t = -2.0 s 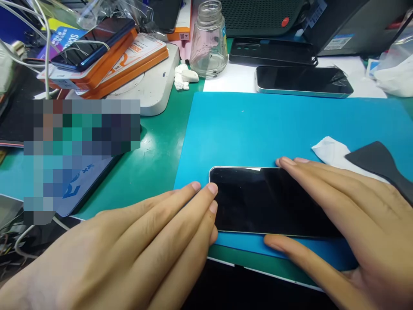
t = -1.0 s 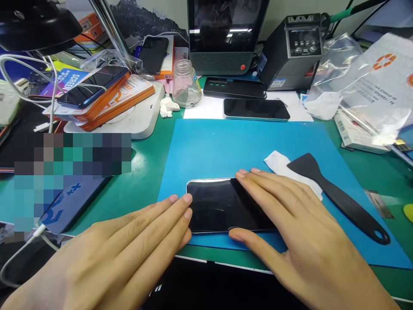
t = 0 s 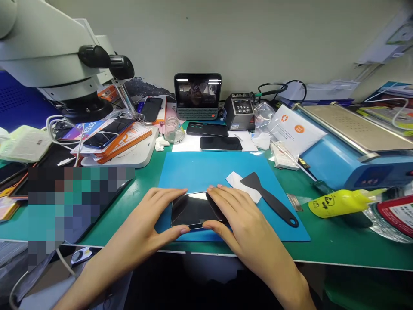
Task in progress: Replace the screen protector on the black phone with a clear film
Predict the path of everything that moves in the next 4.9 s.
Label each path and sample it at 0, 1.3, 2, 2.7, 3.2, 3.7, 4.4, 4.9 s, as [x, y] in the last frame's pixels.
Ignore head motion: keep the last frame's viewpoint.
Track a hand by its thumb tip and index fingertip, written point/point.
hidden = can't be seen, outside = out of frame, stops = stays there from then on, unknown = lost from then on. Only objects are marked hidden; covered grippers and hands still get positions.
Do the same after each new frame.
black phone with silver edge: [199, 211] [199, 211] [206, 209] [206, 211] [196, 199] [196, 178] [195, 174] [195, 174]
black-rimmed glass screen protector: [199, 208] [212, 190] [198, 177] [196, 175] [155, 173] [191, 214] [214, 217] [214, 214]
white cleaning wipe: [243, 186] [243, 186] [243, 186] [243, 186] [243, 186] [241, 185] [239, 185] [242, 195]
left hand: [185, 222]/[187, 191] [181, 175]/[186, 183] [176, 178]/[172, 158] [180, 180]/[176, 156] [131, 194]/[125, 151] [160, 220]/[165, 185] [186, 230]/[188, 199] [185, 227]/[189, 197]
right hand: [203, 222]/[207, 191] [249, 197]/[235, 176] [211, 222]/[224, 176] [217, 227]/[221, 181] [202, 214]/[210, 168] [198, 192]/[203, 153] [246, 195]/[243, 186] [253, 201]/[251, 199]

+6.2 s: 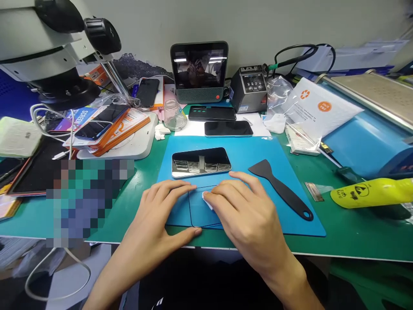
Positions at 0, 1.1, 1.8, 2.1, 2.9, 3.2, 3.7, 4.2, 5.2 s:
black-rimmed glass screen protector: [216, 207] [217, 210] [226, 209] [227, 207] [226, 208] [226, 208] [226, 209] [225, 213] [226, 209]
white cleaning wipe: [209, 199] [270, 173] [278, 170] stops
yellow squeeze bottle: [367, 194] [367, 194] [368, 196] [337, 212] [258, 228] [275, 230] [308, 232] outside [384, 198]
left hand: [194, 220]/[197, 189] [190, 219]/[189, 190] [196, 221]/[196, 188] [199, 220]/[196, 190] [200, 222]/[197, 189] [198, 221]/[198, 188] [198, 219]/[198, 192] [203, 227]/[199, 191] [201, 223]/[198, 190]
right hand: [212, 194]/[207, 198] [293, 169]/[287, 157] [371, 205]/[390, 191] [333, 226]/[346, 204] [266, 241]/[253, 217] [284, 243]/[275, 217] [313, 244]/[312, 222] outside [327, 200]/[319, 190]

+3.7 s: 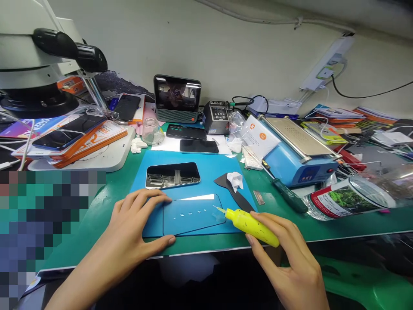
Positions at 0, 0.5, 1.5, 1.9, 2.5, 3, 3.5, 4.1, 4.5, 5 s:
yellow squeeze bottle: [252, 226] [317, 215] [295, 198] stops
small razor blade: [259, 197] [259, 197] [257, 197] [260, 193] [215, 205] [210, 202] [221, 197] [217, 203] stops
right hand: [252, 233]/[250, 216] [324, 218]/[311, 200] [262, 200]/[259, 194] [265, 196]/[261, 190] [216, 202]/[211, 200] [209, 199]/[205, 189] [218, 192]/[219, 186] [217, 196]/[213, 200] [216, 197]/[211, 201] [215, 199]/[211, 203]

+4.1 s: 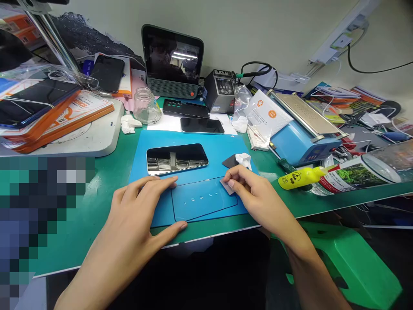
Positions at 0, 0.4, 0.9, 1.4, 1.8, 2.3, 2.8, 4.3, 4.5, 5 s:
small razor blade: [228, 186] [226, 187] [225, 188] [222, 191] [218, 192] [209, 196] [192, 199] [220, 186] [215, 187] [196, 190]
right hand: [230, 179]/[225, 183] [229, 180]/[223, 185] [228, 182]/[223, 187] [224, 187]/[218, 189] [223, 190]/[215, 192] [211, 192]/[205, 196] [198, 197]/[189, 200] [224, 181]/[218, 185] [220, 181]/[213, 187] [203, 188]/[195, 192]

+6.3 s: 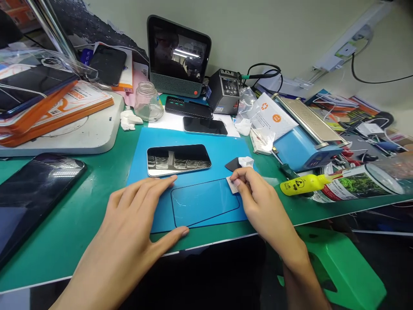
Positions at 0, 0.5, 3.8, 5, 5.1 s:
small razor blade: [232, 184] [224, 186] [225, 178] [223, 183] [220, 186]
right hand: [237, 178]/[231, 182] [228, 180]/[222, 185] [233, 174]/[227, 175] [233, 184]/[226, 181] [231, 187]/[223, 184]

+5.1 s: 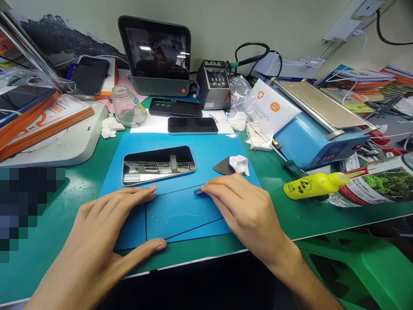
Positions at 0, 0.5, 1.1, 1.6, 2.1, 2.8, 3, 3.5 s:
black-rimmed glass screen protector: [187, 213] [185, 213] [184, 213] [181, 211] [176, 211] [174, 212] stops
small razor blade: [199, 191] [187, 187] [176, 199] [171, 218] [165, 235] [140, 199] [144, 243] [143, 247]
left hand: [160, 239]/[153, 192] [159, 239]/[153, 192] [159, 235]/[150, 192] [159, 233]/[149, 190] [158, 234]/[147, 189] [156, 231]/[144, 185] [153, 232]/[145, 186] [153, 233]/[147, 187]
right hand: [213, 193]/[204, 189] [205, 189]/[196, 186] [198, 202]/[184, 200] [189, 215]/[171, 213] [186, 222]/[166, 222] [161, 208]/[150, 202] [162, 235]/[148, 229] [166, 241]/[153, 238]

